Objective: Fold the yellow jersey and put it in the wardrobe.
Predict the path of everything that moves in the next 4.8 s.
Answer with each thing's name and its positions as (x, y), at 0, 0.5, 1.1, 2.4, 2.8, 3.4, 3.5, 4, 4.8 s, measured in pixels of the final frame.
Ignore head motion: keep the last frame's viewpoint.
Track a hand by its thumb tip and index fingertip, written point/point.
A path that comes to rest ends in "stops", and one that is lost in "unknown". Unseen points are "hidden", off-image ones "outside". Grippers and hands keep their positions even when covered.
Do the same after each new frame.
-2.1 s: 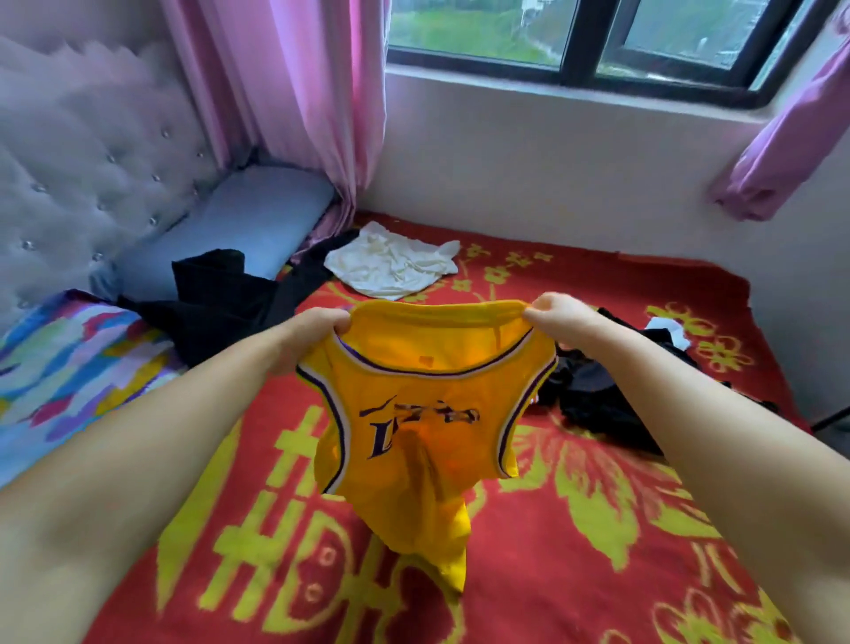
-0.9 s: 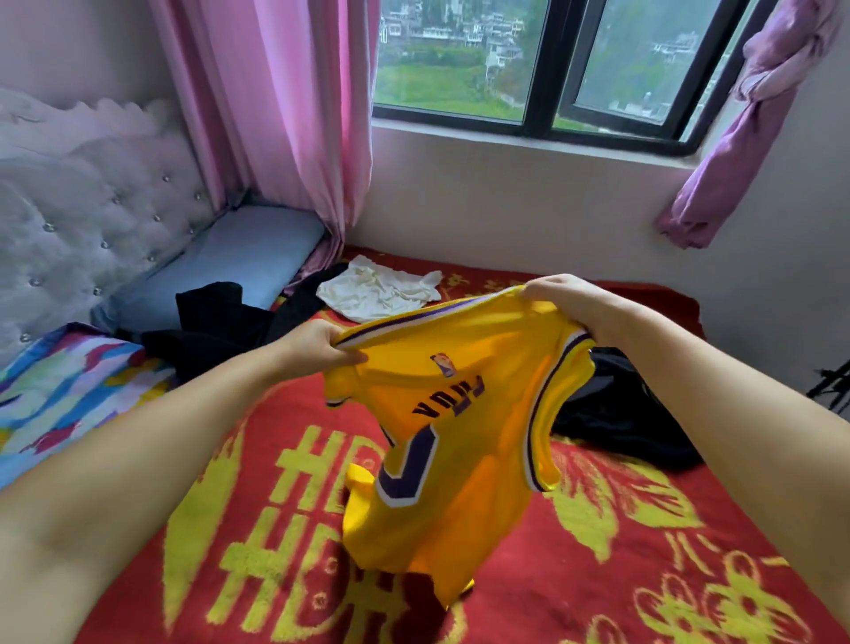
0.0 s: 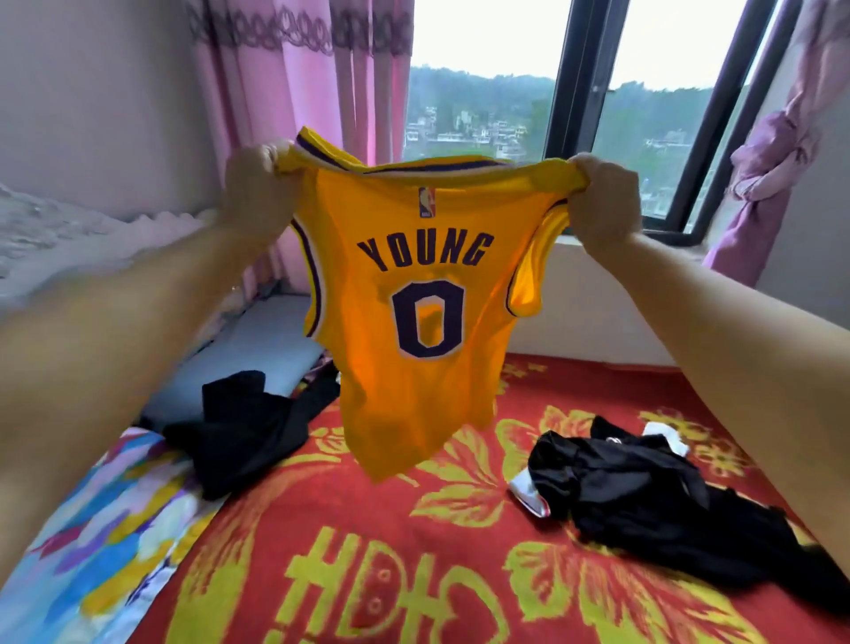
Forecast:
yellow Lakers jersey: (422, 305) (425, 537) outside (439, 610) outside (489, 622) (490, 614) (498, 619) outside
left hand: (301, 176)/(319, 168) outside outside outside outside (411, 525)/(412, 526) (455, 510)/(453, 507) outside outside
right hand: (587, 181)/(566, 169) (538, 594)/(521, 601) outside outside/(519, 639) outside outside outside outside outside

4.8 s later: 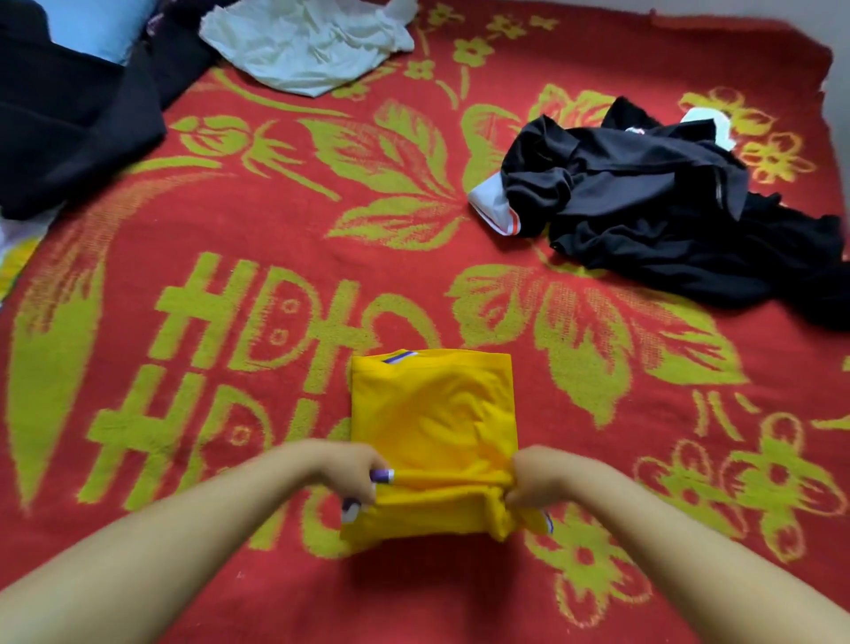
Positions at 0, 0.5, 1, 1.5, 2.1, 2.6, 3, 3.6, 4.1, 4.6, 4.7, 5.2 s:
yellow Lakers jersey: (433, 441) (430, 421) (430, 425) (434, 404) (438, 403) (438, 386) (405, 396) outside hidden hidden hidden hidden
left hand: (363, 497)/(371, 490) (399, 516)/(402, 441) (382, 408)/(376, 391) (378, 344)/(343, 332) (386, 373)/(351, 348) (397, 432)/(428, 383) (350, 421)/(391, 371) outside unknown
right hand: (510, 499)/(520, 497) (473, 479)/(441, 422) (482, 405)/(484, 377) (513, 358)/(522, 330) (494, 376)/(520, 338) (472, 420)/(445, 380) (454, 408)/(414, 370) outside unknown

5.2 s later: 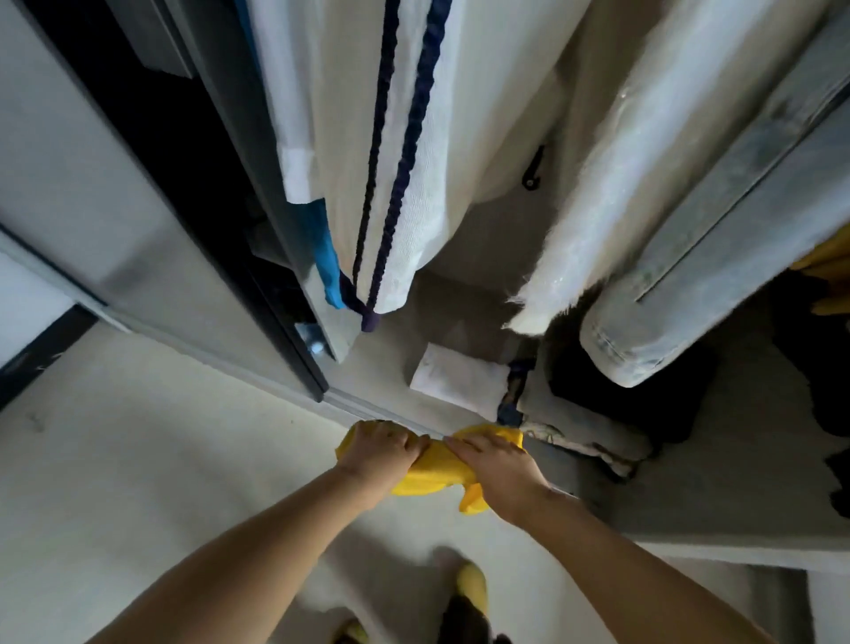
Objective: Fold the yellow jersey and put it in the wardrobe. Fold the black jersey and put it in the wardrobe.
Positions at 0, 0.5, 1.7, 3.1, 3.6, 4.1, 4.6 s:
yellow Lakers jersey: (433, 465) (467, 357) (466, 382) hidden hidden hidden hidden
left hand: (383, 467)/(417, 428) (440, 367)/(451, 356) (469, 497)/(495, 445) unknown
right hand: (476, 492)/(445, 432) (482, 379)/(478, 369) (502, 485)/(514, 454) unknown

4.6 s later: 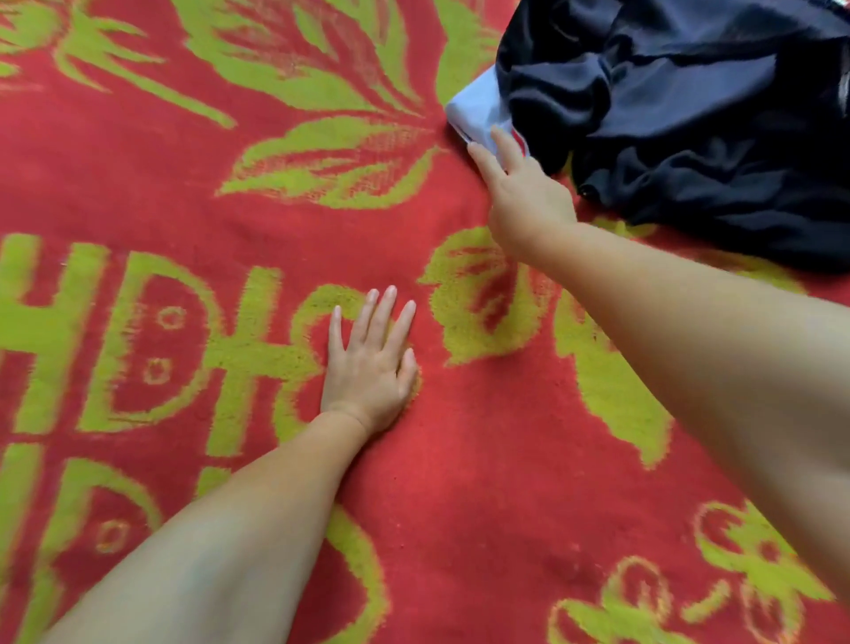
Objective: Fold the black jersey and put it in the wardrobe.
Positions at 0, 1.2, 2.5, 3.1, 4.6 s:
black jersey with white sleeves: (677, 80) (523, 376) hidden (485, 596) hidden
left hand: (409, 350)/(406, 304) (266, 547)/(239, 580) unknown
right hand: (509, 203)/(474, 141) (455, 642)/outside unknown

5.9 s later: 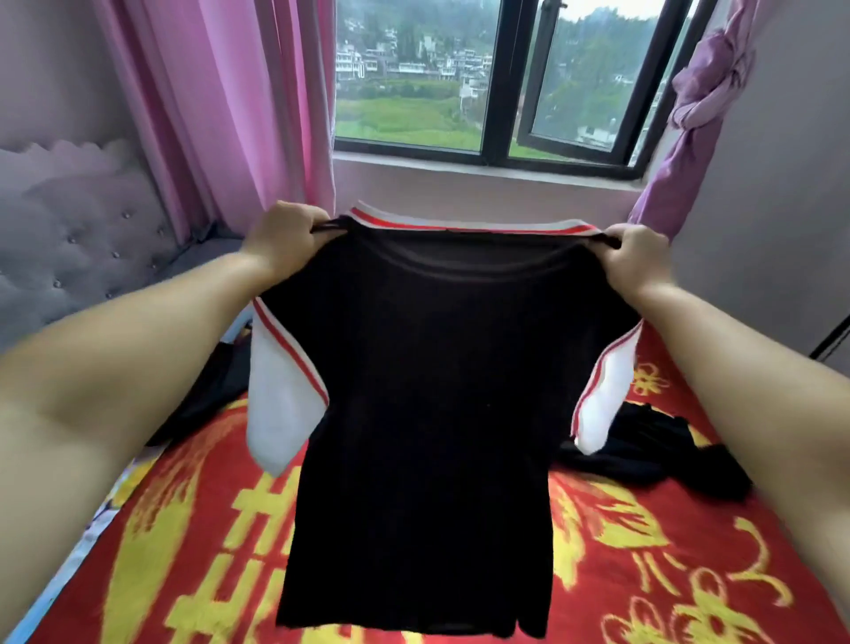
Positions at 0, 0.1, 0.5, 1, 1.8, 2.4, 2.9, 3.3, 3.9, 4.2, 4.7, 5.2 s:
black jersey with white sleeves: (436, 418) (440, 337) (430, 377) (414, 540) (412, 528) (378, 517) (411, 533) (409, 534) (434, 528) (425, 530) (413, 537) (410, 540)
left hand: (347, 229)/(325, 244) (336, 166)/(319, 181) (342, 394)/(342, 395) outside (200, 626)/(199, 623) (190, 607)/(190, 624) (379, 630)/(383, 637) (507, 573)/(511, 575) (572, 559)/(572, 563) (489, 512)/(502, 525) (344, 570)/(324, 538) outside
right hand: (583, 239)/(589, 249) (603, 175)/(604, 183) (539, 391)/(534, 377) outside (307, 634)/(298, 626) (255, 544)/(250, 541) (458, 542)/(442, 544) (580, 570)/(591, 557) (611, 605)/(610, 607) (476, 629)/(461, 590) (455, 582)/(448, 545) outside

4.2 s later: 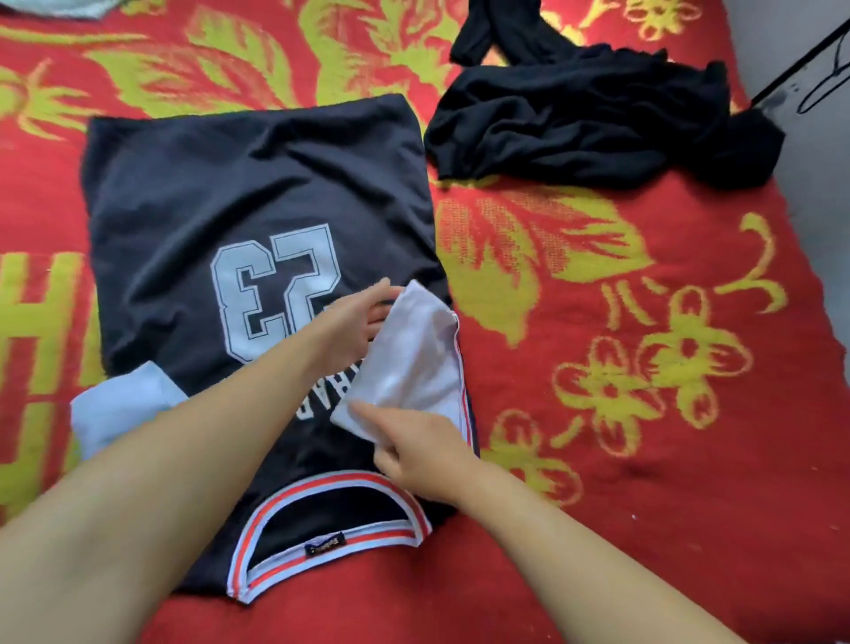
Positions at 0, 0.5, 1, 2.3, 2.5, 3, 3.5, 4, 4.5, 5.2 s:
black jersey with white sleeves: (279, 332) (283, 331) (285, 334) (269, 327) (294, 302) (282, 304) (298, 296) (330, 262) (374, 279) (374, 355)
left hand: (391, 281)/(414, 296) (183, 396)/(131, 363) (226, 548)/(214, 474) (69, 283)/(103, 288) (125, 224)/(135, 209) (165, 267)/(120, 231) (98, 259)/(100, 262) (301, 131)/(294, 114) (321, 433)/(348, 354) (277, 434)/(288, 439)
right hand: (378, 443)/(354, 398) (355, 375)/(341, 331) (379, 521)/(345, 453) (383, 221)/(351, 220) (369, 178)/(358, 135) (350, 234)/(363, 199) (136, 427)/(121, 415) (338, 335)/(351, 284) (431, 380)/(393, 325) (468, 382)/(438, 407)

